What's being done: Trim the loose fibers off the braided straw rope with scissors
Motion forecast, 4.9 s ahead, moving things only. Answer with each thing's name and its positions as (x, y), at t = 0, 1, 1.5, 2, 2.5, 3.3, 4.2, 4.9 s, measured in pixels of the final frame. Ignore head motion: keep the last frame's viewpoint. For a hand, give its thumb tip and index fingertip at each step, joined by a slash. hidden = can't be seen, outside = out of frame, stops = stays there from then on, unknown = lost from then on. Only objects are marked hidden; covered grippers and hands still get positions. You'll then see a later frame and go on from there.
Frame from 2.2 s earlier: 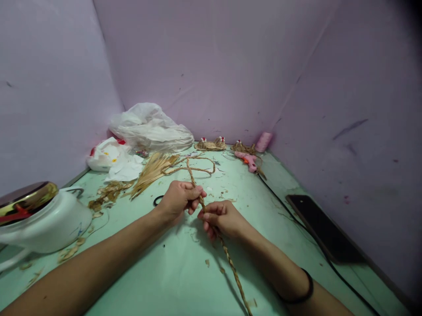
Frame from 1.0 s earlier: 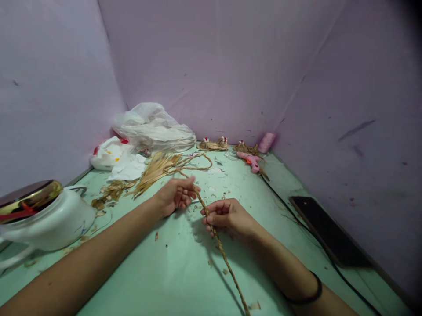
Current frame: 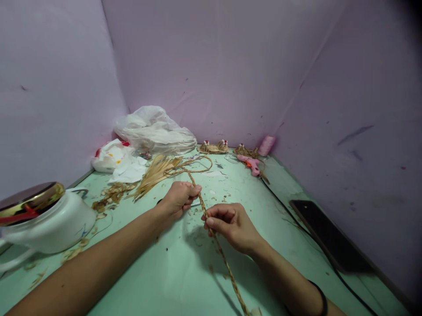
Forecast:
braided straw rope: (202, 202) (203, 197) (207, 195) (202, 201) (206, 200) (199, 204) (194, 202) (189, 201)
left hand: (204, 187)/(192, 194) (196, 176)/(193, 181) (209, 186)/(209, 199) (204, 185)/(199, 190) (205, 185)/(203, 191) (196, 182)/(192, 186) (189, 175)/(182, 182) (178, 169)/(175, 172)
right hand: (203, 222)/(206, 223) (211, 217)/(205, 215) (209, 208)/(208, 210) (208, 212)/(201, 217) (207, 213)/(212, 214) (203, 218)/(197, 221) (205, 240)/(195, 229) (205, 252)/(197, 238)

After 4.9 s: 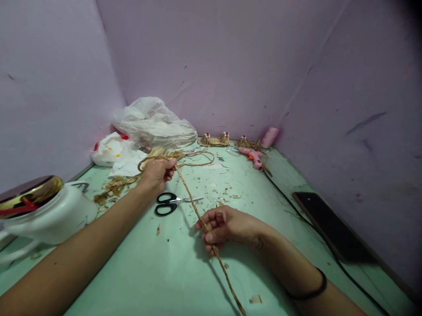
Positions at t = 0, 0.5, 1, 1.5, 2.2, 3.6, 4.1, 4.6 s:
braided straw rope: (189, 193) (189, 196) (196, 195) (208, 198) (220, 179) (220, 178) (227, 176) (225, 176)
black-handled scissors: (174, 203) (174, 203) (174, 203) (180, 200) (186, 196) (205, 189) (204, 189) (196, 200)
left hand: (178, 161)/(175, 164) (177, 162)/(175, 165) (176, 159)/(180, 164) (210, 211)/(197, 219) (171, 200)/(182, 196) (188, 198)/(205, 184) (189, 196)/(206, 189) unknown
right hand: (206, 243)/(198, 230) (206, 240)/(199, 235) (201, 230)/(208, 223) (208, 211)/(214, 210) (223, 186)/(222, 185) (226, 188)/(229, 189) (229, 184)/(231, 184) (228, 184)/(229, 183)

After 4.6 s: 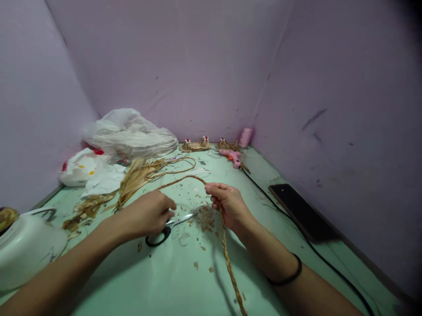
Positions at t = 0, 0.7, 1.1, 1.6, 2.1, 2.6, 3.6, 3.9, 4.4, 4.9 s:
braided straw rope: (202, 181) (180, 206) (180, 205) (182, 206) (183, 207) (177, 206) (174, 208) (185, 195) (185, 208) (186, 204)
black-handled scissors: (173, 210) (161, 230) stops
right hand: (204, 189)/(206, 188) (178, 220)/(177, 230) (187, 201)/(184, 202) (185, 205)/(191, 215) (185, 206)/(188, 213) (183, 210)/(177, 217) (177, 231)/(184, 233) (185, 213)/(188, 206) (187, 212)/(182, 216) (187, 211)/(188, 215)

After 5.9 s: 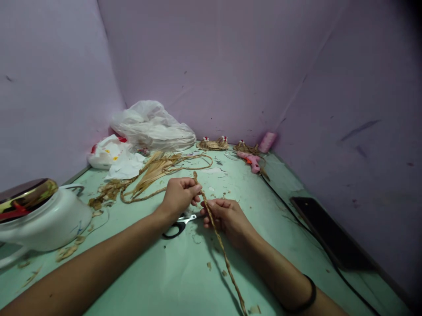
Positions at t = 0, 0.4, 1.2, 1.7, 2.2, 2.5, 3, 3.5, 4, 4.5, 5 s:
left hand: (205, 189)/(201, 196) (203, 184)/(199, 189) (202, 187)/(197, 195) (198, 185)/(193, 192) (189, 176)/(185, 183) (197, 175)/(195, 190) (200, 183)/(197, 187) (201, 186)/(199, 189) (209, 192)/(204, 198) (200, 185)/(194, 188) (203, 186)/(199, 193)
right hand: (204, 203)/(202, 209) (203, 207)/(203, 211) (204, 215)/(199, 215) (200, 219)/(203, 229) (200, 222)/(200, 221) (203, 211)/(203, 211) (206, 205)/(201, 206) (203, 207)/(198, 209) (207, 204)/(206, 203) (203, 211)/(199, 214) (203, 213)/(205, 216)

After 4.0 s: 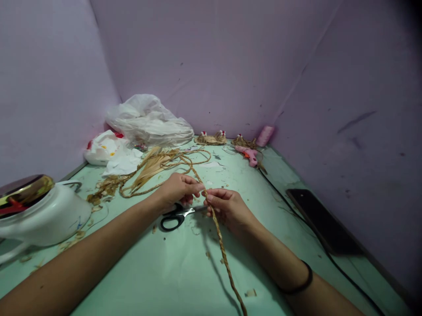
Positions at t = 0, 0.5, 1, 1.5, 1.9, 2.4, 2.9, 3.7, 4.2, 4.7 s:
left hand: (207, 185)/(202, 191) (197, 179)/(192, 182) (201, 179)/(197, 187) (202, 183)/(197, 186) (209, 187)/(202, 189) (195, 175)/(190, 178) (209, 189)/(200, 195) (206, 182)/(199, 193) (204, 181)/(195, 191) (203, 184)/(201, 191)
right hand: (205, 197)/(204, 196) (201, 204)/(197, 207) (201, 205)/(203, 209) (203, 202)/(200, 206) (199, 204)/(204, 209) (201, 203)/(201, 208) (201, 208)/(204, 207) (201, 205)/(203, 203) (201, 205)/(202, 203) (202, 209)/(201, 211)

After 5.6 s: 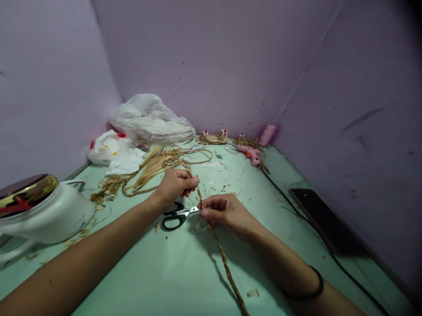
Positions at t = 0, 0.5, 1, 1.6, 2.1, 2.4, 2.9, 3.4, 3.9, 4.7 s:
braided straw rope: (200, 195) (197, 196) (195, 196) (209, 182) (208, 205) (200, 196) (200, 194) (205, 189) (202, 194) (200, 193)
left hand: (202, 180)/(193, 189) (196, 175)/(187, 184) (192, 171)/(184, 180) (202, 173)/(198, 190) (215, 189)/(208, 200) (207, 182)/(202, 188) (202, 177)/(197, 184) (207, 178)/(205, 186) (208, 181)/(208, 185) (205, 177)/(201, 181)
right hand: (198, 213)/(200, 213) (199, 209)/(196, 213) (196, 219)/(205, 219) (209, 194)/(206, 197) (205, 195)/(205, 204) (202, 199)/(198, 206) (199, 205)/(199, 206) (200, 201)/(207, 206) (207, 192)/(202, 200) (200, 207)/(201, 208)

